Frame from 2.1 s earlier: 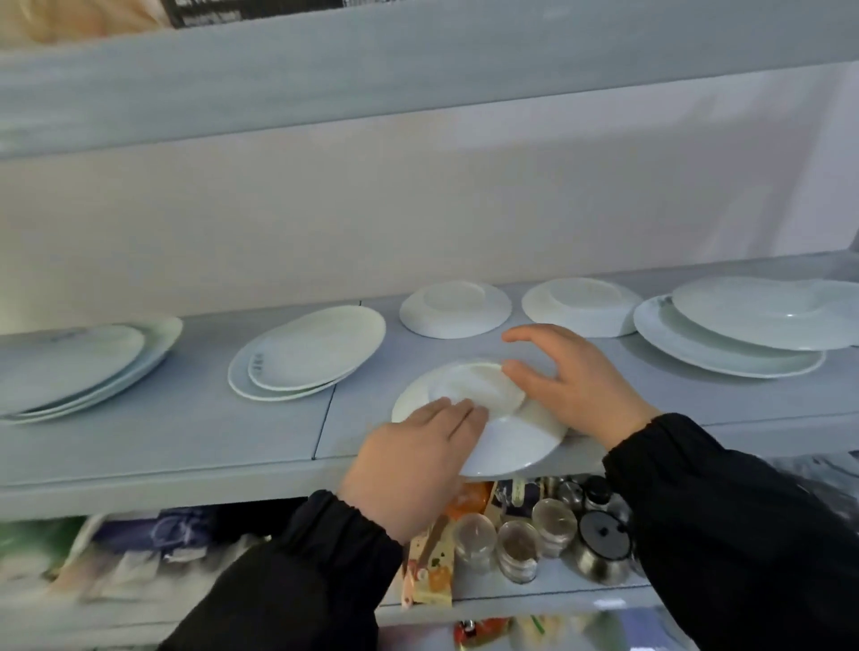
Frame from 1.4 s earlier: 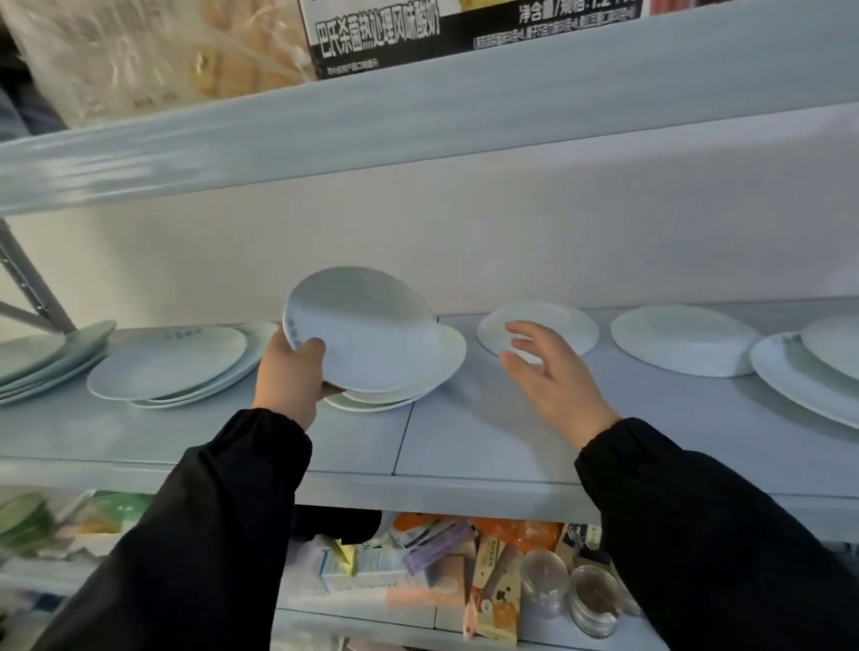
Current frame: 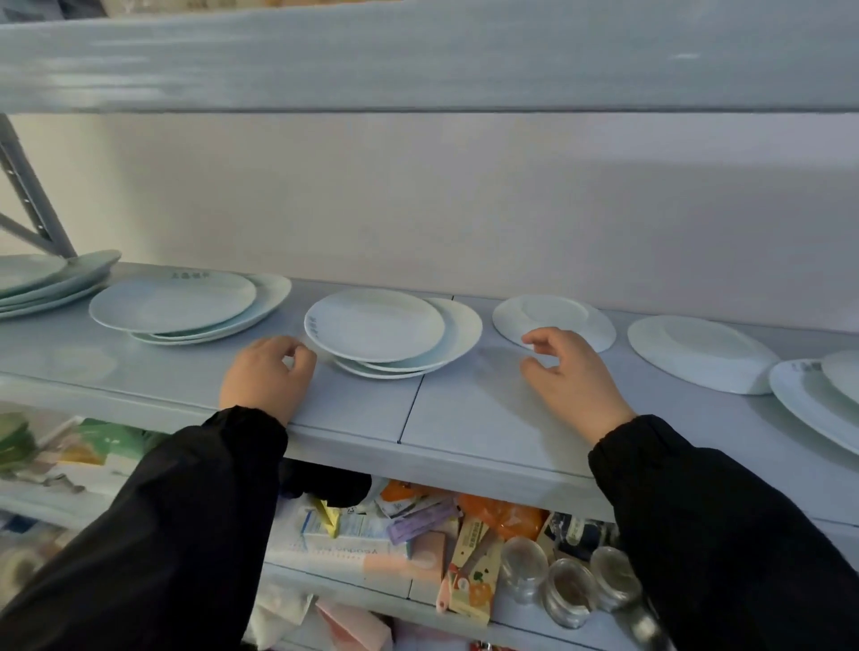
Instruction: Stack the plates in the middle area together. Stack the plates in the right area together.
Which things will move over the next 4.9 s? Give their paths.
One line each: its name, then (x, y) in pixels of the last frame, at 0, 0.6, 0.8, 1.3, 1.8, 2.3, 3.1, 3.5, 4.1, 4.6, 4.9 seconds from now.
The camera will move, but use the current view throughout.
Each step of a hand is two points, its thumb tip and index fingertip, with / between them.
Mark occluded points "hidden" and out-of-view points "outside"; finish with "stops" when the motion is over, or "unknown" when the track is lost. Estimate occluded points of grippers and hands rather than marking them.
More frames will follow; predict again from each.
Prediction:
white ceramic plate: (554, 322) (543, 324) (545, 328) (526, 373) (518, 429) (499, 378) (425, 316) (420, 318) (428, 320) stops
left hand: (299, 350)/(307, 359) (305, 356)/(290, 387) (313, 355)/(299, 383) (310, 356)/(298, 382) (307, 355)/(297, 385) (304, 356)/(293, 386) (301, 354)/(293, 382) (300, 356)/(289, 387) (298, 328)/(280, 296) (607, 306)/(614, 257) (713, 347)/(722, 300)
right hand: (527, 358)/(522, 337) (537, 352)/(552, 321) (534, 356)/(551, 329) (498, 412)/(532, 367) (509, 484)/(505, 407) (550, 387)/(520, 350) (477, 318)/(479, 299) (466, 312)/(474, 296) (617, 367)/(631, 315) (772, 421)/(806, 362) (787, 417)/(831, 358)

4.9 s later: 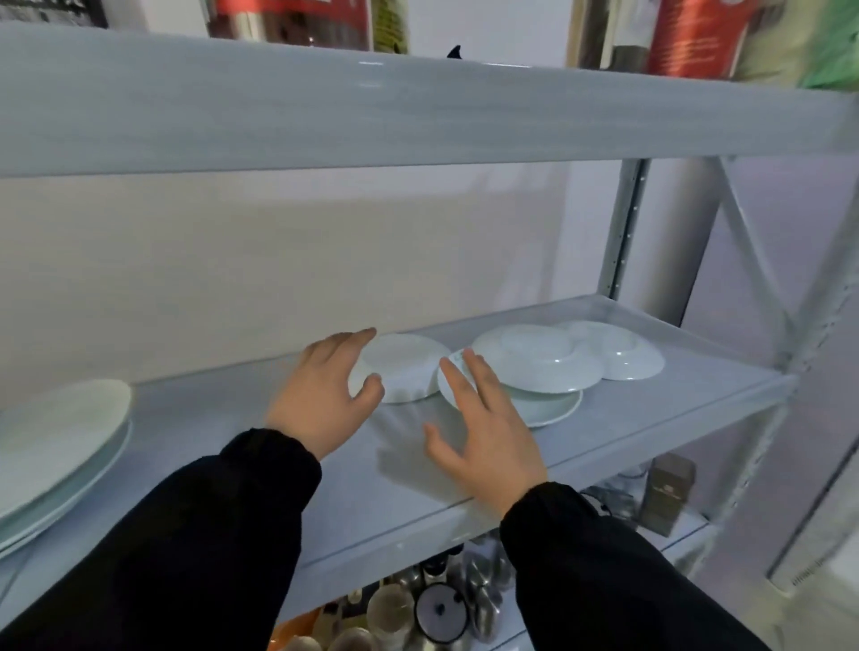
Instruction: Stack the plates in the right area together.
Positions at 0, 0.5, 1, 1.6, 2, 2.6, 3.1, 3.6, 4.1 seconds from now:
white ceramic plate: (401, 366) (395, 366) (392, 368) (349, 438) (340, 490) (314, 389) (348, 410) (354, 413) (355, 413)
left hand: (371, 375)/(368, 328) (403, 395)/(388, 356) (397, 404)/(388, 368) (389, 487)/(357, 450) (361, 562)/(349, 505) (248, 395)/(258, 368) (301, 416)/(279, 384) (297, 421)/(293, 388) (290, 417)/(295, 388)
right hand: (429, 422)/(445, 358) (423, 428)/(439, 363) (422, 431)/(436, 365) (419, 441)/(431, 371) (418, 440)/(427, 378) (425, 423)/(444, 356) (421, 431)/(435, 364) (420, 442)/(427, 380) (420, 441)/(426, 386)

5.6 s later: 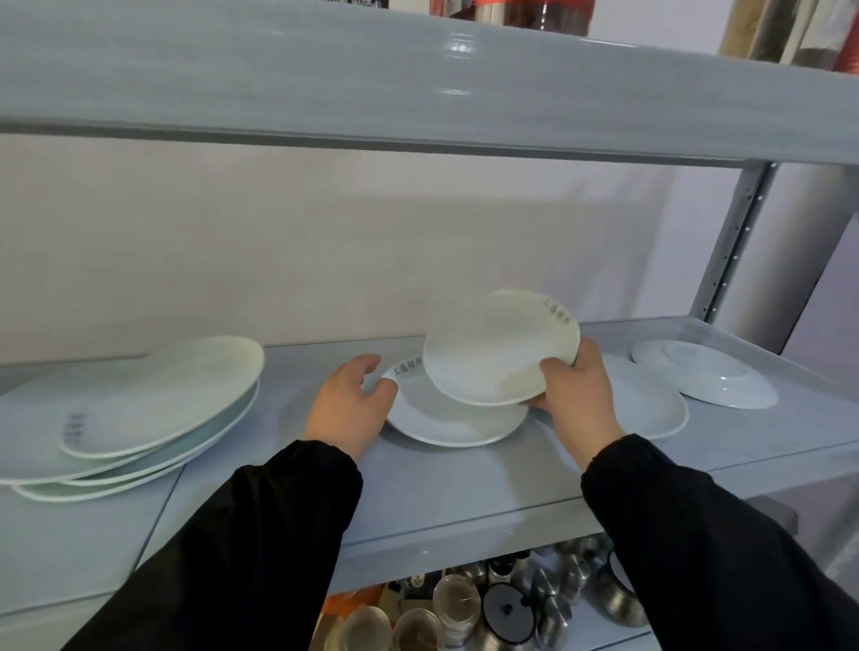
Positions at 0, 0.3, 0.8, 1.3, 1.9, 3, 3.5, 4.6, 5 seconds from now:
white ceramic plate: (501, 346) (483, 382) (477, 389) (486, 387) stops
white ceramic plate: (627, 397) (627, 397) (627, 397) (627, 397) (623, 385) (433, 377) (439, 383) stops
left hand: (383, 379)/(377, 353) (381, 380)/(380, 359) (360, 385)/(363, 366) (360, 383)/(364, 364) (359, 382)/(363, 365) (342, 371)/(346, 358) (347, 374)/(351, 359) (388, 397)/(402, 368) (597, 397)/(601, 358)
right hand: (552, 368)/(546, 320) (541, 385)/(536, 341) (538, 383)/(533, 359) (558, 381)/(567, 358) (624, 423)/(605, 414) (469, 442)/(446, 416) (447, 435)/(452, 395) (578, 455)/(609, 403) (711, 430)/(737, 380)

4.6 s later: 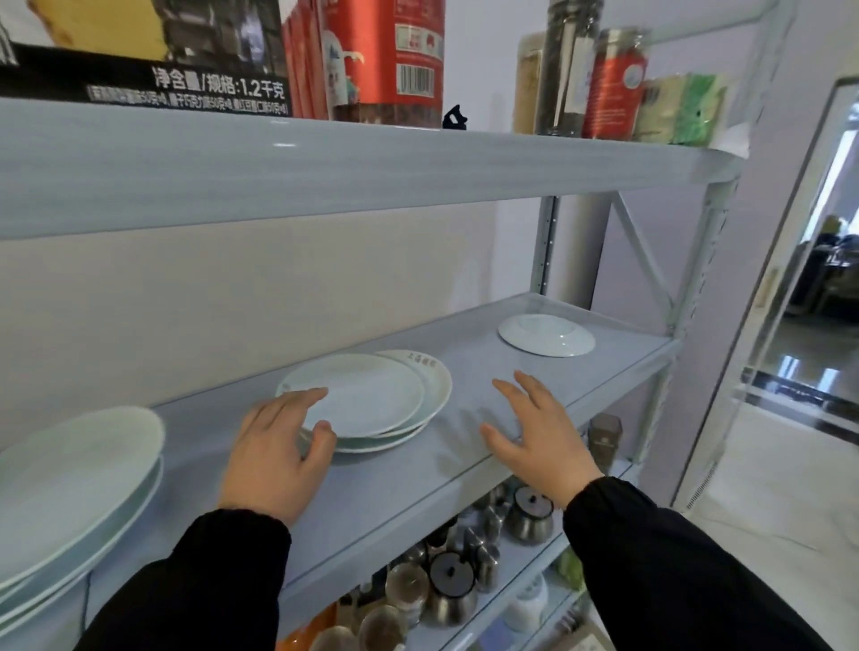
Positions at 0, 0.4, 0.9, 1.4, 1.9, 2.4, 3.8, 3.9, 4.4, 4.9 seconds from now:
white ceramic plate: (546, 334) (546, 334) (546, 334) (577, 348) (535, 373) (529, 384) (420, 329) (407, 345) (402, 372) (400, 376)
left hand: (323, 424)/(325, 394) (491, 376)/(486, 345) (580, 355)/(560, 322) (631, 378)/(596, 341) (596, 395)/(560, 367) (568, 423)/(511, 367) (379, 338)/(393, 353) (360, 340)/(377, 365) (262, 438)/(244, 430) (255, 460)/(236, 443)
right hand: (486, 423)/(497, 377) (564, 378)/(572, 339) (617, 365)/(613, 331) (644, 361)/(632, 334) (601, 345)/(594, 313) (556, 380)/(545, 347) (475, 374)/(449, 360) (467, 378)/(441, 364) (466, 425)/(430, 407) (442, 403)/(408, 373)

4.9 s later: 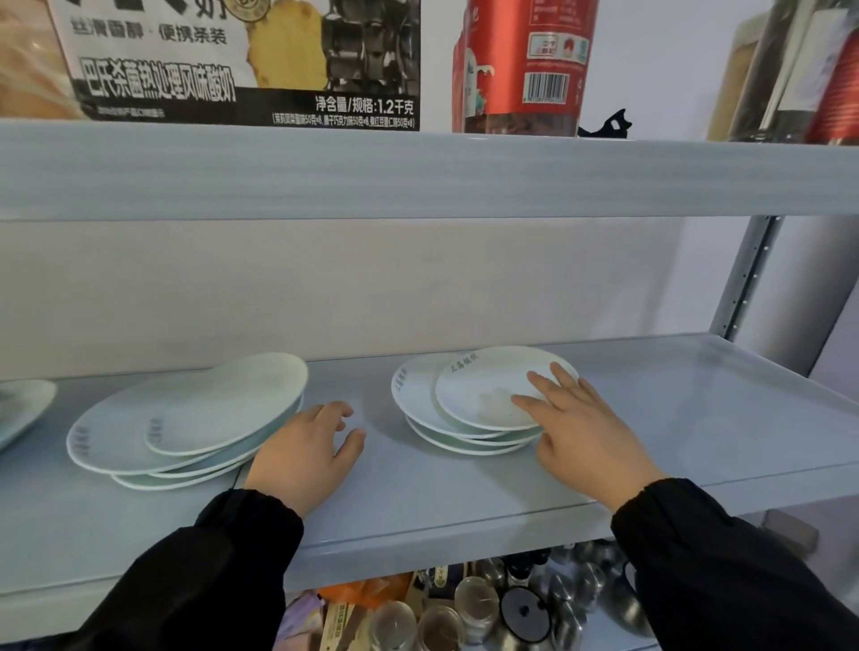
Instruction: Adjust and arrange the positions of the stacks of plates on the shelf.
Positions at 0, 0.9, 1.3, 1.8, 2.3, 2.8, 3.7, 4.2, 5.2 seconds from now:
white ceramic plate: (141, 424) (141, 424) (141, 424) (141, 424) (141, 424) (173, 431) (187, 439) (212, 465) (221, 471)
white ceramic plate: (227, 404) (227, 404) (227, 404) (227, 404) (227, 404) (216, 413) (194, 428) (218, 453) (224, 460)
white ceramic plate: (221, 432) (221, 432) (221, 432) (221, 432) (221, 432) (208, 438) (194, 444) (219, 470) (226, 478)
white ceramic plate: (177, 456) (177, 456) (177, 456) (177, 456) (177, 456) (180, 456) (188, 452) (214, 480) (223, 487)
left hand: (358, 424)/(350, 406) (103, 392)/(105, 354) (40, 404)/(44, 369) (52, 435)/(73, 396) (67, 434)/(79, 408) (92, 447)/(110, 417) (121, 488)/(129, 427) (109, 510)/(131, 441) (123, 510)/(151, 447)
right hand: (542, 429)/(514, 387) (264, 441)/(268, 360) (234, 407)/(255, 342) (263, 413)/(283, 362) (260, 412)/(284, 372) (262, 427)/(280, 390) (243, 452)/(260, 406) (273, 450)/(297, 425) (275, 460)/(296, 431)

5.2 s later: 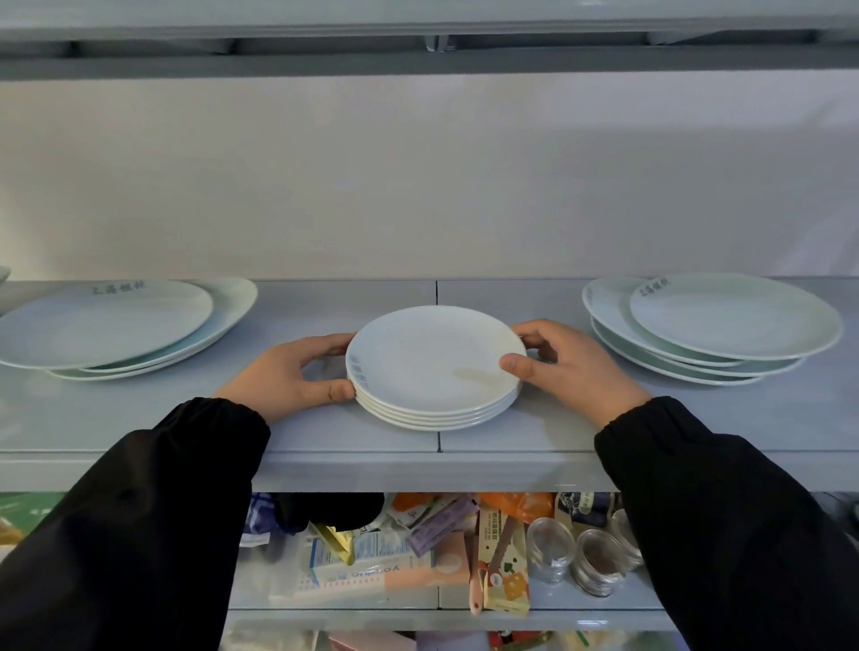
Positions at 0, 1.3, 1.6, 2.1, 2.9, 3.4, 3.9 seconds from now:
white ceramic plate: (654, 321) (654, 321) (654, 321) (654, 321) (694, 334) (688, 336) (686, 336)
white ceramic plate: (735, 315) (735, 315) (735, 315) (735, 315) (706, 323) stops
left hand: (360, 391)/(367, 338) (319, 337)/(333, 311) (462, 271)/(470, 224) (673, 280)/(643, 236) (681, 331)/(667, 304) (689, 368)/(648, 307) (693, 371)/(635, 308)
right hand: (500, 361)/(501, 338) (522, 353)/(532, 298) (666, 334)/(648, 280) (830, 294)/(839, 243) (781, 328)/(752, 297) (779, 357)/(762, 305) (776, 369)/(749, 305)

